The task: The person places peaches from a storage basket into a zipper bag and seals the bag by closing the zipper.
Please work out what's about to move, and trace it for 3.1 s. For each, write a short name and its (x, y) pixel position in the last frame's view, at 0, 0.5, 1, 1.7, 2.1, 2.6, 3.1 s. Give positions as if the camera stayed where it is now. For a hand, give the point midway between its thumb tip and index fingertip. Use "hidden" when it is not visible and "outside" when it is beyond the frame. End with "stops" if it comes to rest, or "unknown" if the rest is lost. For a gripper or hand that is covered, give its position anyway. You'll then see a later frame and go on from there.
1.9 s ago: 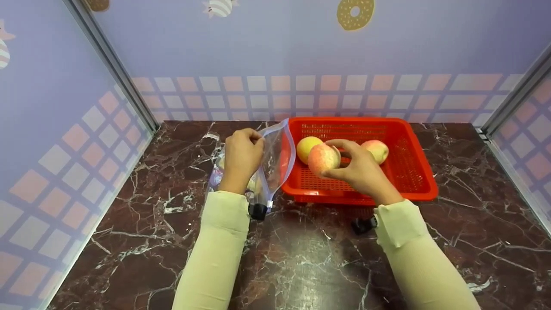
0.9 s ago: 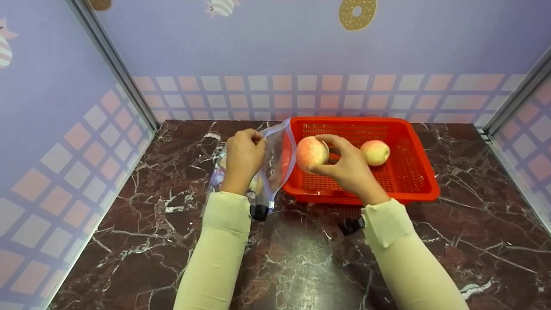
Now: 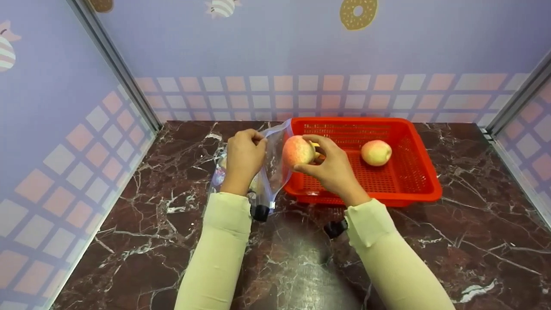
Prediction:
clear zipper bag with purple seal: (266, 166) (265, 167) (265, 168) (260, 173) (263, 167) (261, 160) (257, 154)
pink and yellow peach: (298, 152) (293, 156) (291, 156) (279, 158) (263, 181) (263, 181) (261, 177)
left hand: (262, 136) (261, 137) (261, 137) (260, 138) (259, 137) (256, 128) (245, 110)
right hand: (295, 149) (289, 151) (288, 154) (288, 149) (293, 149) (304, 147) (322, 143)

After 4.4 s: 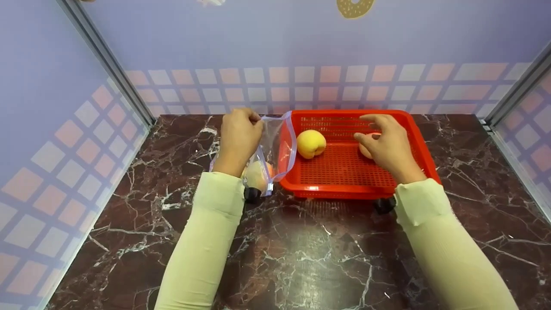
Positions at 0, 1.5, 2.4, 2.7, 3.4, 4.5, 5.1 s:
pink and yellow peach: (368, 146) (368, 146) (368, 146) (371, 145) (371, 145) (363, 139) (356, 142)
right hand: (354, 124) (366, 114) (366, 127) (367, 133) (367, 137) (359, 131) (352, 135)

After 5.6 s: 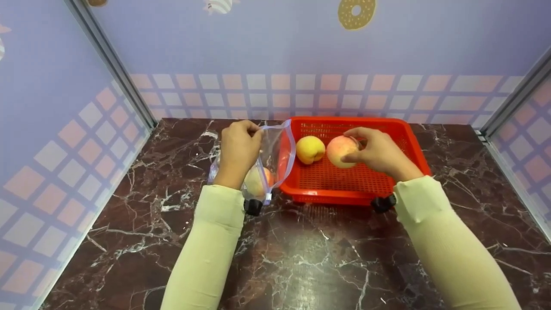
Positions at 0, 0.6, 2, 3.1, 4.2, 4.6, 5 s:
pink and yellow peach: (343, 152) (325, 155) (290, 155) (273, 154) (262, 157) stops
right hand: (339, 145) (322, 148) (290, 149) (282, 143) (298, 135) (301, 127) (303, 121)

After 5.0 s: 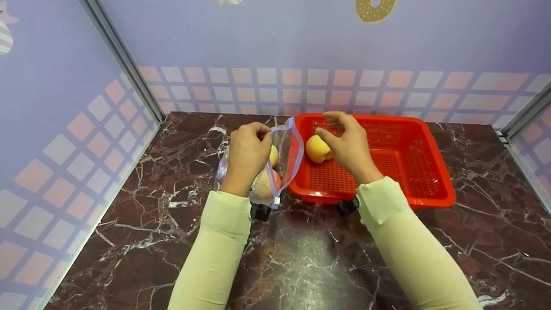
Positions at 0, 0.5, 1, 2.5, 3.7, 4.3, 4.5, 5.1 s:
right hand: (315, 119) (320, 110) (322, 110) (316, 136) (318, 140) (319, 136) stops

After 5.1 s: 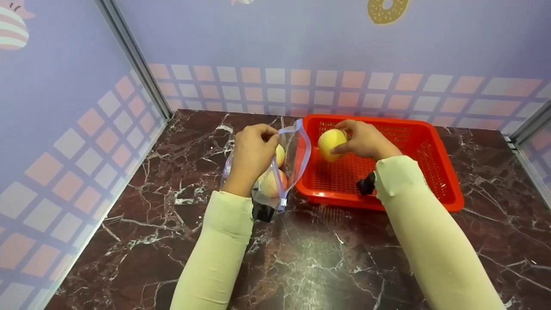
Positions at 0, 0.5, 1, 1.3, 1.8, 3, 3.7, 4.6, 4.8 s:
yellow peach: (332, 145) (334, 145) (333, 150) (331, 151) (323, 155) (299, 157) (292, 158) (285, 155) (285, 155)
right hand: (330, 138) (332, 139) (330, 144) (329, 145) (322, 149) (299, 151) (297, 151) (299, 158) (299, 160)

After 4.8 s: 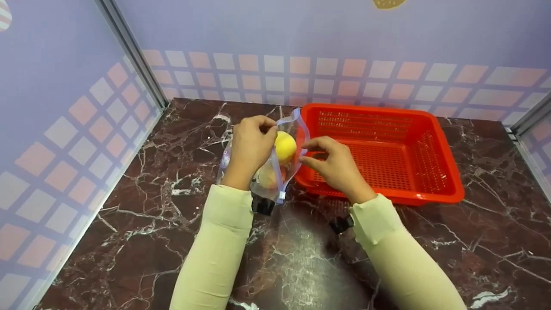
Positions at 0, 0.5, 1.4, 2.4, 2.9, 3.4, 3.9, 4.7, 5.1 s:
clear zipper bag with purple seal: (272, 161) (272, 161) (270, 162) (271, 163) (270, 164) (261, 161) (261, 161) (260, 160) (257, 158)
left hand: (273, 123) (273, 123) (274, 125) (276, 128) (277, 131) (278, 148) (275, 172) (281, 200) (266, 190)
right hand: (298, 151) (301, 155) (302, 124) (293, 115) (293, 113) (296, 112) (296, 112) (295, 112) (293, 108)

